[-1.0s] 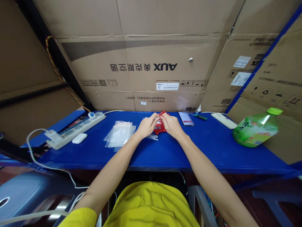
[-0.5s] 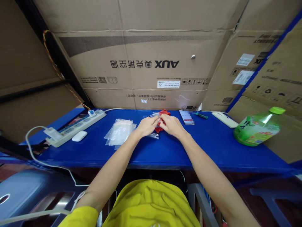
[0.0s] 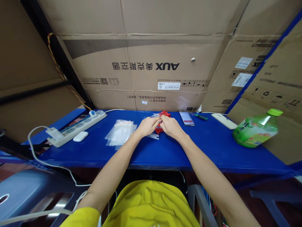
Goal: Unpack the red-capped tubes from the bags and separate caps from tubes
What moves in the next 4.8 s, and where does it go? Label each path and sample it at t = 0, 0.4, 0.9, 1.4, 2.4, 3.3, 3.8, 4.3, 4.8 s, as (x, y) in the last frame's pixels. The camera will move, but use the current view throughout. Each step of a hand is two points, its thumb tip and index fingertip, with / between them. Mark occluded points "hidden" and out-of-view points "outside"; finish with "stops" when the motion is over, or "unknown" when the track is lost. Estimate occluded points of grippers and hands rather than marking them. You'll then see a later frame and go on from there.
red tube cap: hidden (161, 115) (174, 108) (175, 121) (172, 122) hidden hidden hidden hidden
left hand: (161, 121)/(160, 125) (161, 116)/(157, 125) (156, 110)/(152, 120) (167, 131)/(164, 131) (158, 115)/(157, 120) (155, 115)/(155, 120) (137, 106)/(153, 112) (153, 112)/(161, 119) (158, 115)/(159, 123)
right hand: (161, 123)/(161, 123) (161, 116)/(163, 123) (174, 106)/(171, 113) (175, 118)/(176, 120) (171, 124)/(171, 124) (172, 119)/(172, 117) (165, 119)/(167, 118) (163, 120)/(165, 119) (162, 121)/(161, 124)

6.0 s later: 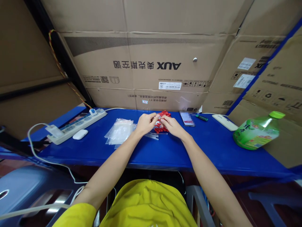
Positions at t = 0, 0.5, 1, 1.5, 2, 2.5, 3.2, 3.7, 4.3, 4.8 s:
left hand: (159, 116)/(155, 123) (161, 118)/(158, 122) (160, 118)/(152, 125) (160, 120)/(158, 125) (160, 118)/(158, 124) (160, 120)/(159, 124) (160, 119)/(159, 124) (160, 120)/(157, 125) (153, 107)/(157, 116) (151, 107)/(150, 120)
right hand: (161, 120)/(161, 125) (161, 119)/(160, 124) (162, 119)/(163, 125) (164, 118)/(165, 123) (163, 119)/(163, 124) (163, 118)/(165, 124) (164, 118)/(165, 123) (162, 121)/(161, 120) (162, 118)/(161, 118) (161, 120)/(162, 122)

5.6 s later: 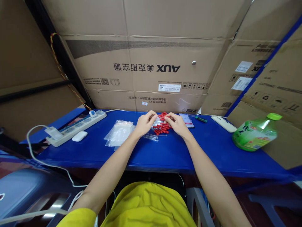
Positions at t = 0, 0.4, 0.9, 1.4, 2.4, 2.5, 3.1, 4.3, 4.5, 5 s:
red tube cap: hidden hidden hidden (164, 116) (177, 109) (170, 115) hidden hidden hidden hidden
left hand: (158, 115)/(156, 120) (160, 122)/(160, 121) (159, 121)/(160, 120) (159, 121)/(160, 121) (156, 115)/(157, 116) (159, 114)/(161, 113) (143, 110)/(152, 111) (138, 111)/(138, 119) (137, 112)/(136, 119) (121, 110)/(121, 116)
right hand: (165, 118)/(164, 120) (163, 119)/(163, 122) (165, 118)/(164, 122) (165, 116)/(163, 119) (181, 109)/(180, 112) (169, 114)/(169, 115) (158, 122)/(162, 121) (152, 126)/(153, 130) (151, 126)/(153, 132) (163, 122)/(163, 128)

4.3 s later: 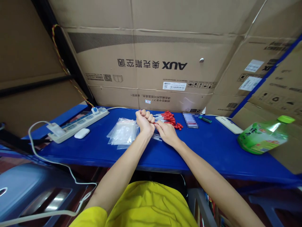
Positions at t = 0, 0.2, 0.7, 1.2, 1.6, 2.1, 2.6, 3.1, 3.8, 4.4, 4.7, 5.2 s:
left hand: (142, 109)/(142, 118) (141, 110)/(140, 117) (124, 107)/(125, 114) (161, 110)/(163, 117) (164, 122)/(167, 121) (163, 113)/(158, 126) (163, 114)/(158, 127) (169, 127)/(160, 134) (167, 121)/(159, 132) (164, 115)/(157, 127) (159, 114)/(154, 122) (161, 113)/(157, 122)
right hand: (155, 125)/(157, 129) (155, 125)/(157, 131) (167, 121)/(167, 127) (163, 123)/(163, 125) (167, 123)/(168, 121) (166, 125)/(167, 124) (168, 127)/(168, 124) (167, 125)/(165, 127) (168, 126)/(165, 128) (167, 123)/(167, 127) (166, 123)/(164, 121) (167, 125)/(165, 126)

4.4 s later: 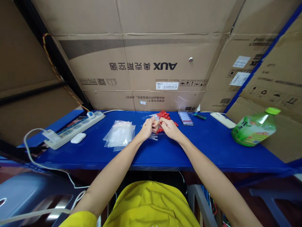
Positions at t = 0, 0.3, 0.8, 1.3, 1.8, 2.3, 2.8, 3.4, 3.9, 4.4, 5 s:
red tube cap: hidden hidden hidden hidden hidden hidden hidden hidden (160, 121) (180, 110) (174, 123)
left hand: (157, 116)/(151, 127) (153, 115)/(149, 123) (155, 114)/(151, 123) (154, 114)/(151, 123) (150, 111)/(149, 123) (153, 113)/(153, 126) (144, 110)/(149, 123) (147, 114)/(148, 123) (146, 116)/(148, 124) (132, 113)/(135, 121) (161, 131)/(166, 129)
right hand: (162, 123)/(161, 127) (160, 123)/(159, 121) (161, 124)/(160, 126) (162, 124)/(161, 127) (160, 120)/(163, 127) (161, 120)/(161, 125) (160, 123)/(160, 124) (160, 123)/(161, 123) (161, 124)/(161, 124) (179, 112)/(175, 114) (174, 122)/(175, 122)

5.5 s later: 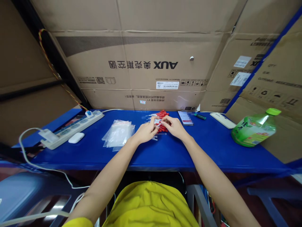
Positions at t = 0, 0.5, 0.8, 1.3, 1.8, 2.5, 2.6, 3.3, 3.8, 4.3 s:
left hand: (159, 129)/(159, 121) (149, 127)/(151, 127) (149, 126)/(150, 127) (149, 127)/(150, 126) (151, 122)/(153, 122) (156, 101)/(158, 106) (155, 100)/(160, 106) (145, 105)/(149, 114) (131, 106)/(131, 112) (156, 111)/(162, 106)
right hand: (161, 122)/(161, 123) (157, 133)/(159, 132) (157, 133)/(158, 132) (157, 134)/(158, 133) (155, 133)/(157, 133) (163, 118)/(163, 118) (164, 117)/(164, 117) (160, 121)/(160, 125) (166, 120)/(166, 125) (170, 116)/(169, 116)

